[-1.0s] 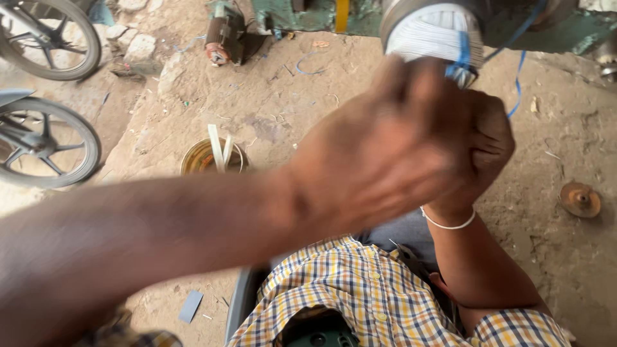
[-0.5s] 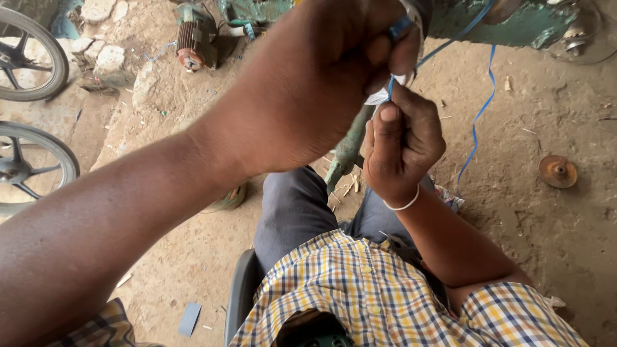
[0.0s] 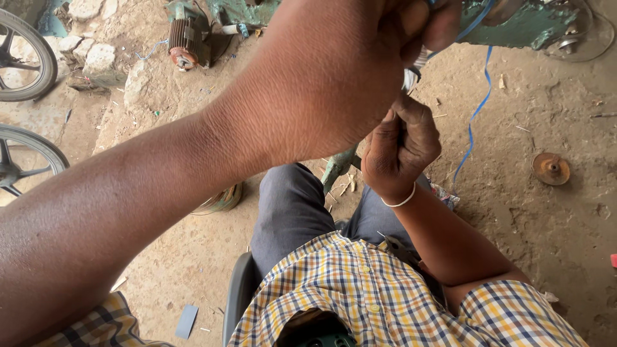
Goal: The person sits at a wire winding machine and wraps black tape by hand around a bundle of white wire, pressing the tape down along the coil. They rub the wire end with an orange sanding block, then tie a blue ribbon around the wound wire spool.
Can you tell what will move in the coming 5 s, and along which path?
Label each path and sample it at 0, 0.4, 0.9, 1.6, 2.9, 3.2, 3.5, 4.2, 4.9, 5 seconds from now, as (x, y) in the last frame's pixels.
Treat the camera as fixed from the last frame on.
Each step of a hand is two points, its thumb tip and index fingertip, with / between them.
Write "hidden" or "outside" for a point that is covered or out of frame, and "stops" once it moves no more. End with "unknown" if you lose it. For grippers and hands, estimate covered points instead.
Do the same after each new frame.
blue ribbon: (468, 27) (440, 67) (423, 91) (379, 57) (412, 64) (360, 121) (323, 126) stops
blue-handled scissors: hidden hidden hidden hidden hidden hidden outside outside (460, 258) (434, 228)
left hand: (399, 36)/(414, 50) (418, 120)/(426, 113) (375, 90)/(355, 87) (297, 120)/(256, 116) (352, 201)/(351, 190) (326, 205)/(323, 200) (310, 187)/(313, 186) (368, 243)/(380, 234) (432, 265)/(446, 226) (435, 243)/(438, 234)
right hand: (389, 111)/(388, 93) (446, 141)/(449, 140) (447, 113)/(470, 113) (466, 85)/(482, 108) (542, 143)/(568, 145) (555, 187)/(552, 190) (479, 268)/(482, 256) (435, 288)/(435, 282) (537, 254)/(540, 247) (481, 228)/(476, 213)

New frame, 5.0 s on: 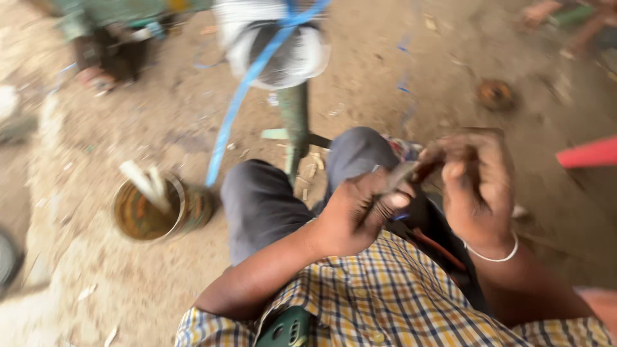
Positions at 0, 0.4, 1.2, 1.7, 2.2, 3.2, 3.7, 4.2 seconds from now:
blue ribbon: (270, 48) (270, 48) (315, 37) (267, 48) (289, 48) (359, 81) (379, 98) (415, 76)
blue-handled scissors: (400, 188) (383, 179) (464, 140) (301, 150) (278, 106) (412, 245) (415, 251) (415, 251)
short blue ribbon piece: hidden hidden hidden hidden hidden (325, 158) (371, 179) (318, 196)
left hand: (405, 203)/(406, 193) (396, 176)/(393, 156) (255, 53)/(240, 27) (198, 41)/(185, 50) (239, 66)/(241, 70) (318, 164)/(328, 149) (355, 184)/(367, 164) (313, 168)/(294, 129)
right hand: (444, 174)/(436, 161) (383, 223)/(369, 200) (495, 199)/(415, 171) (343, 175)/(294, 174) (329, 146)/(263, 148) (441, 268)/(437, 247) (370, 167)/(364, 134) outside

